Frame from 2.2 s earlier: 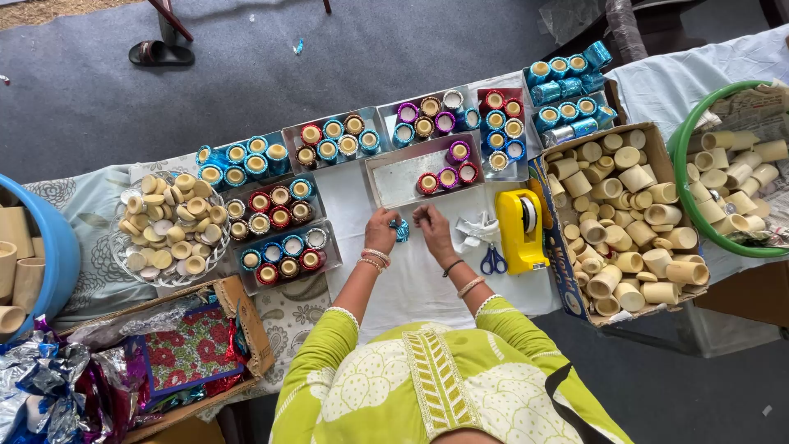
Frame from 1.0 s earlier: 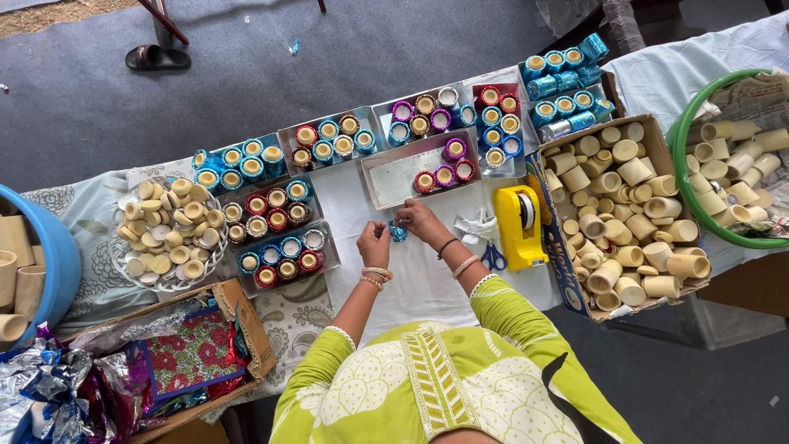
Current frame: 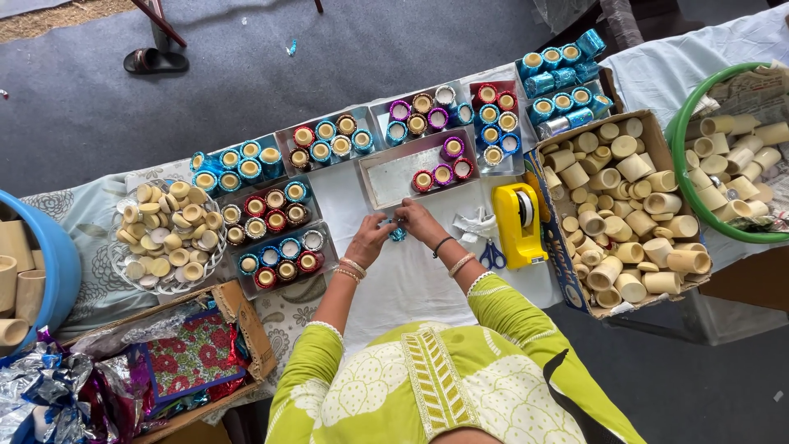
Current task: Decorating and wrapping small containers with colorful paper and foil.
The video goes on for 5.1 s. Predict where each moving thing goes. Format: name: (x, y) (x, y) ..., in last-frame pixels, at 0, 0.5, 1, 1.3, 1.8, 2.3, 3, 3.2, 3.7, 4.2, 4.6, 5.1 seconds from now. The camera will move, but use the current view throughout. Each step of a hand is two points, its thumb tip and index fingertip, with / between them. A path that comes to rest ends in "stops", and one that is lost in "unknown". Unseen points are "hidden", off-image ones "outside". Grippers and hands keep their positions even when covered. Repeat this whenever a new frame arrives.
left hand: (386, 236)/(396, 225) (387, 226)/(398, 215) (391, 230)/(384, 221) (392, 231)/(389, 224) (395, 234)/(396, 228) (399, 251)/(395, 225) (388, 244)/(385, 221) (394, 244)/(394, 216) (392, 250)/(391, 222) stops
right hand: (399, 224)/(397, 220) (399, 224)/(398, 212) (400, 224)/(400, 213) (398, 223)/(399, 214) (399, 223)/(399, 214) (399, 219)/(400, 215) (398, 225)/(401, 215) (398, 223)/(401, 213) (398, 224)/(401, 214) (401, 224)/(403, 214) (537, 233)/(537, 232) (538, 245)/(543, 246)

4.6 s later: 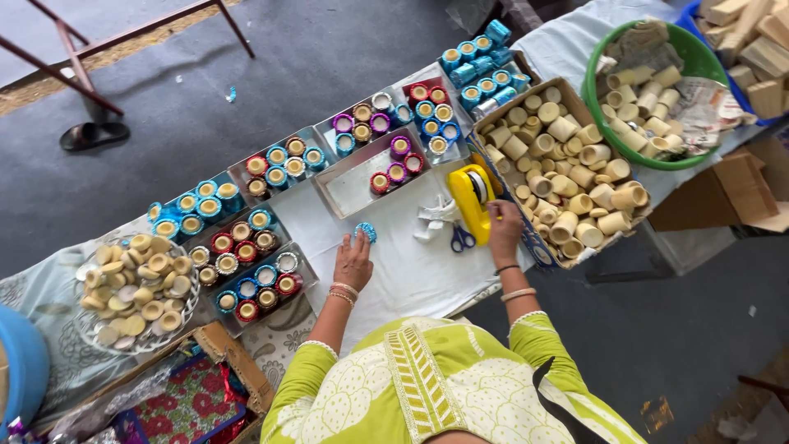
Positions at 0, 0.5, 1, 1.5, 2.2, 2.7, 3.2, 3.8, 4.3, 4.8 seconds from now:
right hand: (491, 204)/(491, 203) (498, 215)/(502, 216) (500, 225)/(507, 223) (498, 235)/(497, 235) (365, 221)/(369, 217) (360, 226)/(359, 220) (365, 226)/(363, 220) (355, 230)/(355, 214) (362, 234)/(369, 218) (362, 237)/(366, 225)

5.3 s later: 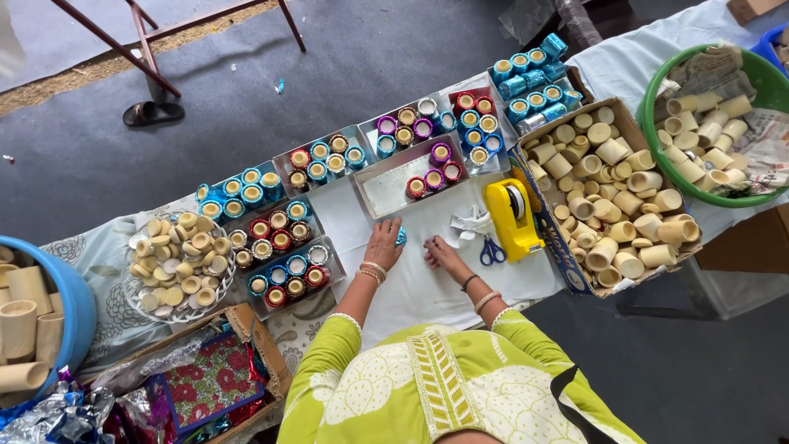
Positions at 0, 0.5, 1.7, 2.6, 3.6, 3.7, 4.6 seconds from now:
left hand: (400, 246)/(400, 217) (407, 250)/(395, 228) (396, 232)/(396, 220) (398, 233)/(399, 228) (393, 247)/(398, 243) stops
right hand: (427, 240)/(426, 247) (410, 242)/(409, 229) (412, 229)/(413, 222) (410, 242)/(411, 234) (406, 238)/(408, 229) (407, 237)/(408, 226) (417, 239)/(414, 227)

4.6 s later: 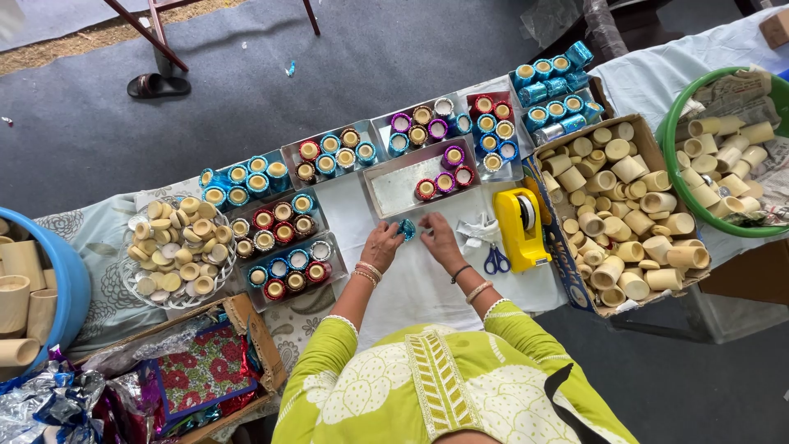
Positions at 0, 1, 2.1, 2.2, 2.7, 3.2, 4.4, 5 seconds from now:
left hand: (394, 241)/(401, 239) (392, 241)/(401, 238) (395, 240)/(402, 237) (393, 240)/(403, 234) (394, 241)/(401, 236) (388, 228)/(388, 219) (401, 227)/(394, 223) (394, 223)/(391, 217)
right hand: (419, 235)/(418, 223) (409, 216)/(408, 215) (407, 226)/(406, 224) (408, 223)/(407, 220) (414, 237)/(411, 231) (419, 233)/(410, 224) (407, 221)/(407, 215) (407, 224)/(410, 215)

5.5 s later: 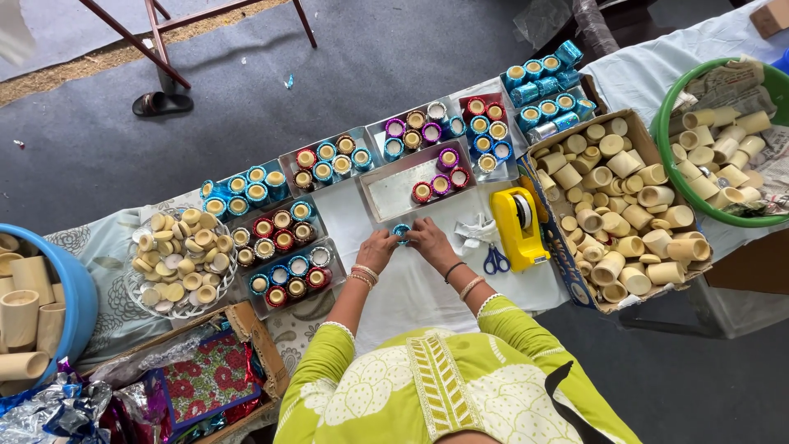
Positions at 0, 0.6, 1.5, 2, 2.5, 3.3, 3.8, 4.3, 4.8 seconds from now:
left hand: (396, 245)/(399, 239) (395, 247)/(396, 234) (391, 228)/(387, 223) (399, 230)/(398, 224) (395, 231)/(392, 224) (399, 245)/(404, 233) stops
right hand: (408, 244)/(405, 237) (407, 247)/(405, 236) (407, 227)/(405, 217) (405, 224)/(403, 220) (411, 230)/(413, 221) (451, 248)/(447, 244) (527, 262)/(526, 258) (541, 244)/(546, 244) (544, 246)/(543, 244)

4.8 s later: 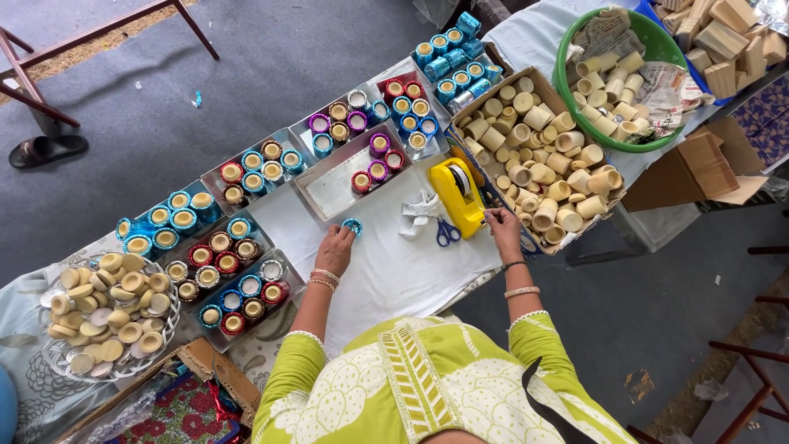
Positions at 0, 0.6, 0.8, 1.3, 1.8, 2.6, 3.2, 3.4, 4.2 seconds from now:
left hand: (346, 241)/(354, 235) (346, 243)/(354, 233) (346, 239)/(352, 229) (346, 238)/(347, 229) (340, 242)/(342, 233) (341, 244)/(345, 239) (347, 245)/(347, 241) (343, 244)/(349, 235) (348, 226)/(345, 222)
right hand: (485, 214)/(484, 212) (484, 224)/(486, 223) (483, 222)/(482, 222) (445, 252)/(445, 251) (351, 231)/(352, 227) (350, 233)/(352, 235) (355, 230)/(351, 210) (353, 225)/(350, 210) (356, 223)/(354, 217)

